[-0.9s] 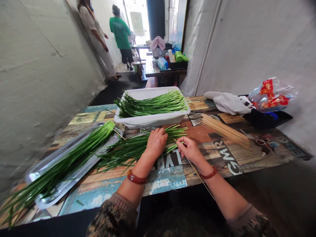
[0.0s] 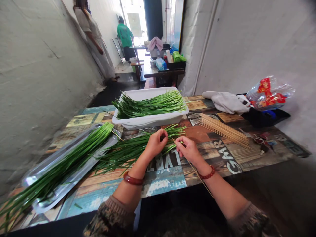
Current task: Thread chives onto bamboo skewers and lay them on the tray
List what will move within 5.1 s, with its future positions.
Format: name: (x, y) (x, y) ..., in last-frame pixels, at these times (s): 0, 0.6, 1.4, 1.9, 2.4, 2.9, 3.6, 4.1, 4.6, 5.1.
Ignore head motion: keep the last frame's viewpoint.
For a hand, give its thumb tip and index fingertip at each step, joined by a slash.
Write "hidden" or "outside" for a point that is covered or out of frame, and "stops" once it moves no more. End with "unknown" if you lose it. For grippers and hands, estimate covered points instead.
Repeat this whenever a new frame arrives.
left hand: (166, 137)/(168, 137) (173, 138)/(172, 139) (173, 138)/(173, 140) stops

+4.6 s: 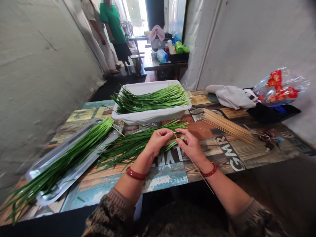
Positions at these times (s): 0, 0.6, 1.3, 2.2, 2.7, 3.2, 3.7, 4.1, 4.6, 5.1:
bamboo skewer: (195, 164) (194, 165) (194, 165) (193, 164) (193, 165) (194, 164) (195, 166) (193, 165) (192, 162) (191, 157)
left hand: (175, 133)/(173, 136) (176, 134)/(173, 138) (175, 134)/(173, 137) (175, 133)/(173, 137) (176, 134)/(173, 138) (177, 136)/(174, 139) (179, 138)/(179, 140) (180, 141)/(178, 146) (179, 138)/(178, 142) (177, 134)/(174, 141)
right hand: (177, 139)/(175, 131) (177, 139)/(176, 131) (177, 139)/(175, 131) (178, 139)/(175, 130) (177, 139)/(174, 131) (179, 137)/(178, 127) (188, 131)/(179, 132) (184, 132)/(179, 134) (180, 134)/(180, 136) (184, 132)/(180, 135)

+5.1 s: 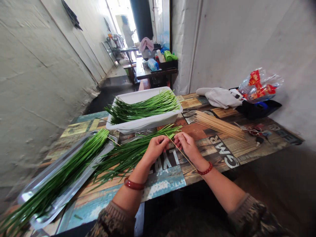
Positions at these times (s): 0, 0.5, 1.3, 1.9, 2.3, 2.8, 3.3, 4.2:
bamboo skewer: (187, 159) (186, 161) (190, 166) (197, 172) (197, 171) (199, 168) (199, 159) (194, 158)
small bunch of green chives: (135, 157) (136, 158) (138, 158) (142, 165) (140, 167) (140, 164) (142, 162) (139, 159)
left hand: (171, 138)/(169, 146) (170, 138)/(169, 144) (172, 138)/(174, 137) (170, 142)/(170, 141) (169, 141)/(169, 141) (168, 138)/(168, 138) (170, 134)/(169, 136) (171, 135)/(171, 136)
right hand: (178, 136)/(175, 139) (172, 143)/(172, 149) (177, 145)/(174, 150) (184, 151)/(182, 155) (183, 150)/(180, 151) (183, 149)/(180, 145) (179, 144)/(177, 140) (174, 138)/(172, 137)

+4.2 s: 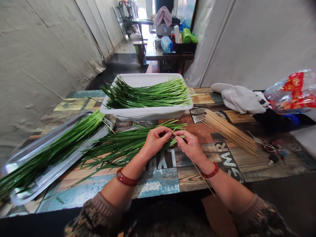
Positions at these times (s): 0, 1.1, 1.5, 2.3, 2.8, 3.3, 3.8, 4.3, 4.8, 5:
bamboo skewer: (195, 165) (196, 166) (196, 166) (195, 165) (195, 167) (194, 168) (195, 168) (194, 168) (190, 161) (189, 161)
left hand: (172, 134)/(173, 134) (173, 134)/(173, 135) (173, 134)/(174, 136) (173, 135)/(173, 136) (173, 136)/(172, 137) (173, 136)/(172, 139) (173, 136)/(172, 139) (177, 139)/(177, 142) (173, 134)/(169, 142) (175, 135)/(169, 144)
right hand: (176, 137)/(173, 135) (176, 138)/(173, 137) (176, 138)/(173, 137) (176, 139)/(175, 127) (176, 139)/(176, 131) (176, 139)/(176, 134) (176, 139)/(176, 133) (179, 136)/(176, 131) (176, 140)/(177, 145) (176, 141)/(177, 146)

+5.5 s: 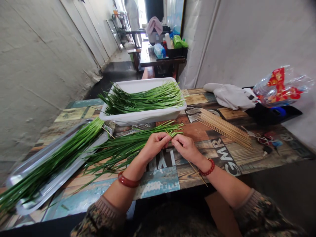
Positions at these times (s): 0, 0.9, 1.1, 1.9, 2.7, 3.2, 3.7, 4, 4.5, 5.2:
bamboo skewer: (187, 158) (191, 171) (195, 173) (188, 167) stops
small bunch of green chives: (131, 155) (132, 164) (132, 164) (130, 162) (130, 159) stops
left hand: (172, 137)/(168, 146) (170, 142)/(172, 142) (170, 143)/(171, 143) (169, 137)/(167, 136) (168, 137)/(168, 138) (168, 136)/(167, 138) (168, 136)/(167, 138) (168, 136)/(167, 139) (169, 138)/(169, 139) (170, 138)/(172, 142)
right hand: (173, 141)/(174, 146) (174, 143)/(176, 142) (173, 145)/(174, 143) (172, 142)/(169, 139) (172, 141)/(169, 138) (173, 141)/(169, 138) (172, 141)/(168, 137) (172, 141)/(169, 138) (172, 140)/(171, 137) (172, 140)/(173, 136)

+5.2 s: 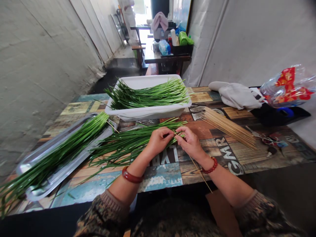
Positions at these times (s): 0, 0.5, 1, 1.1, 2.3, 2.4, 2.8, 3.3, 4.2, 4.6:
bamboo skewer: (193, 162) (192, 157) (191, 157) (190, 156) (200, 173) (199, 171) (199, 165) (196, 149) (196, 152) (195, 152)
left hand: (174, 135)/(175, 138) (173, 132)/(173, 138) (177, 133)/(171, 140) (177, 134)/(171, 141) (171, 131)/(174, 130) (173, 131)/(174, 130) (175, 129)/(176, 129) (172, 123)/(173, 123) (171, 124)/(173, 125) (170, 124)/(172, 126)
right hand: (176, 137)/(176, 132) (186, 130)/(179, 132) (175, 139)/(177, 144) (176, 139)/(177, 144) (185, 142)/(187, 145) (186, 140)/(187, 143) (186, 138)/(187, 138) (178, 127)/(175, 126) (178, 131)/(172, 126) (178, 131)/(173, 126)

